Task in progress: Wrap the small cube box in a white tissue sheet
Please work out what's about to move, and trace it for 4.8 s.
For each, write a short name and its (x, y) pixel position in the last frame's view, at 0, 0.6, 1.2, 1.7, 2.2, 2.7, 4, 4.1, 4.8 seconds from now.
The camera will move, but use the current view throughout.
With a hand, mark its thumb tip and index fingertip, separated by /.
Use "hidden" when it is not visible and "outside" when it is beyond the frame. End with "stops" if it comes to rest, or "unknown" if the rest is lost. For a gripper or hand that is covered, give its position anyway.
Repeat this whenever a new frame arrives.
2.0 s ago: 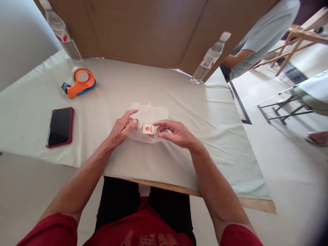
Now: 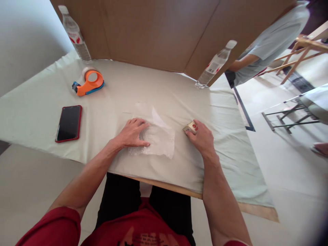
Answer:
small cream cube box with red logo: (191, 128) (154, 130) (154, 130) (153, 129) (152, 130) (151, 134) hidden hidden hidden
white tissue sheet: (152, 131) (152, 128) (152, 128) (153, 122) (152, 121) (154, 123) (154, 125) (154, 126) (162, 127)
left hand: (149, 144)/(149, 127) (149, 145)/(150, 120) (146, 139)/(150, 121) (150, 136)/(151, 125) (150, 131)/(144, 133) (149, 131)/(142, 133) (137, 131)/(129, 123) (138, 130)/(133, 127) (148, 130)/(148, 130)
right hand: (187, 130)/(192, 120) (152, 136)/(148, 122) (157, 136)/(156, 125) (160, 132)/(158, 135) (154, 130)/(156, 132) (153, 132)/(156, 134) (146, 137)/(147, 135) (146, 136)/(146, 135) (147, 139)/(146, 121)

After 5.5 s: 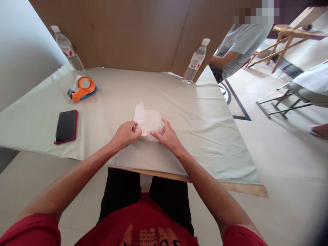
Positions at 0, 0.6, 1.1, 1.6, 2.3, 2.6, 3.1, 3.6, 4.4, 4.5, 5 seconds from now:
white tissue sheet: (149, 124) (148, 124) (149, 124) (147, 123) (144, 121) (144, 119) (145, 123) (145, 123) (143, 121) (142, 120) (143, 123)
left hand: (140, 130)/(138, 127) (140, 132)/(141, 126) (142, 132)/(142, 132) (143, 132)/(143, 134) (141, 134)/(146, 123) (144, 130)/(147, 124) (144, 132)/(144, 127) (144, 132)/(147, 129) (142, 128)/(146, 127) (142, 128)/(146, 126) (142, 129)/(143, 125)
right hand: (151, 132)/(160, 118) (152, 129)/(160, 118) (151, 129)/(156, 117) (147, 127)/(152, 114) (145, 137)/(145, 119) (145, 138)/(142, 117) (152, 123)/(149, 119) (149, 121)/(146, 121) (144, 111)/(147, 112) (143, 111)/(146, 112) (142, 114)/(144, 114)

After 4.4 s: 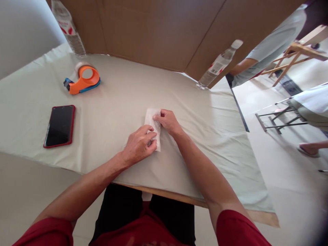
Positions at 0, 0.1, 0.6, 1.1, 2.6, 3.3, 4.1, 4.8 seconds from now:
white tissue sheet: (153, 128) (152, 128) (154, 133) (155, 145) (151, 140) stops
left hand: (153, 139)/(156, 137) (153, 138)/(156, 137) (151, 139)/(152, 134) (153, 144)/(153, 136) (153, 139)/(150, 124) (154, 138)/(152, 125) (149, 136)/(151, 125) (140, 126)/(142, 120)
right hand: (154, 117)/(157, 118) (154, 117)/(157, 118) (155, 122)/(157, 122) (156, 150)/(152, 143) (153, 133)/(151, 135) (153, 131)/(151, 134) (153, 135)/(147, 134) (165, 127)/(163, 126)

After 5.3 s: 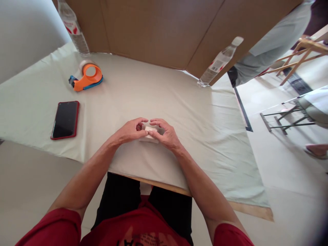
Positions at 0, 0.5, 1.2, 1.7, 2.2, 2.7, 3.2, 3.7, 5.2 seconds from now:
small cream cube box with red logo: (150, 133) (152, 135) (151, 129) (151, 129) (151, 129) (151, 129) (151, 129) (151, 127) (193, 128)
white tissue sheet: (150, 135) (151, 132) (151, 129) (155, 122) (152, 124) (151, 120) (150, 121) (150, 129) (150, 129)
left hand: (148, 132)/(148, 122) (150, 134)/(151, 116) (147, 125)/(150, 118) (142, 119)/(145, 114) (141, 123)/(139, 121) (129, 113)/(126, 107) (139, 111)/(143, 112) (143, 130)/(147, 111) (146, 133)/(143, 116)
right hand: (150, 131)/(150, 126) (155, 118)/(153, 122) (165, 98)/(163, 101) (167, 111)/(166, 116) (162, 111)/(161, 117) (178, 109)/(178, 106) (160, 135)/(156, 132) (150, 134)/(149, 121) (157, 125)/(156, 115)

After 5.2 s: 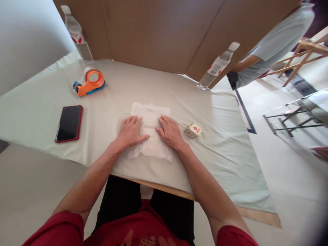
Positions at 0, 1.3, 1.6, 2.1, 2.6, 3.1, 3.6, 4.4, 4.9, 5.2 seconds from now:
small cream cube box with red logo: (193, 131) (159, 131) (152, 133) (151, 133) (152, 132) (151, 131) (151, 135) (151, 136) stops
white tissue sheet: (150, 131) (150, 131) (150, 131) (150, 131) (151, 125) (150, 122) (152, 125) stops
left hand: (147, 136)/(144, 119) (146, 144)/(149, 120) (141, 141)/(148, 121) (140, 138)/(149, 124) (151, 133)/(150, 126) (148, 134)/(150, 129) (148, 135)/(145, 137) (149, 133)/(146, 135) (150, 133)/(146, 134) (147, 133)/(146, 133)
right hand: (157, 127)/(157, 118) (159, 138)/(158, 125) (154, 139)/(150, 128) (155, 141)/(154, 124) (157, 139)/(154, 139) (152, 131)/(155, 134) (153, 134)/(156, 137) (153, 134)/(155, 138) (156, 131)/(155, 132) (147, 140)/(147, 137)

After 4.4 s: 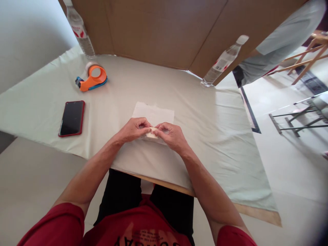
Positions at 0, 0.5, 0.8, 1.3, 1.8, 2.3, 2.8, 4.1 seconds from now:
white tissue sheet: (153, 122) (152, 123) (153, 121) (151, 124) (151, 121) (152, 121) (154, 121) (160, 127)
left hand: (151, 129)/(148, 131) (152, 129)/(148, 131) (149, 129)/(148, 129) (137, 129)/(138, 128) (136, 128)/(130, 123) (139, 129)/(132, 129) (145, 128)/(141, 127) (151, 130)/(152, 130)
right hand: (155, 131)/(157, 134) (158, 127)/(156, 128) (149, 136)/(148, 133) (148, 136)/(149, 134) (149, 135)/(148, 134) (148, 135)/(147, 134) (147, 135)/(147, 131) (174, 129)/(175, 124)

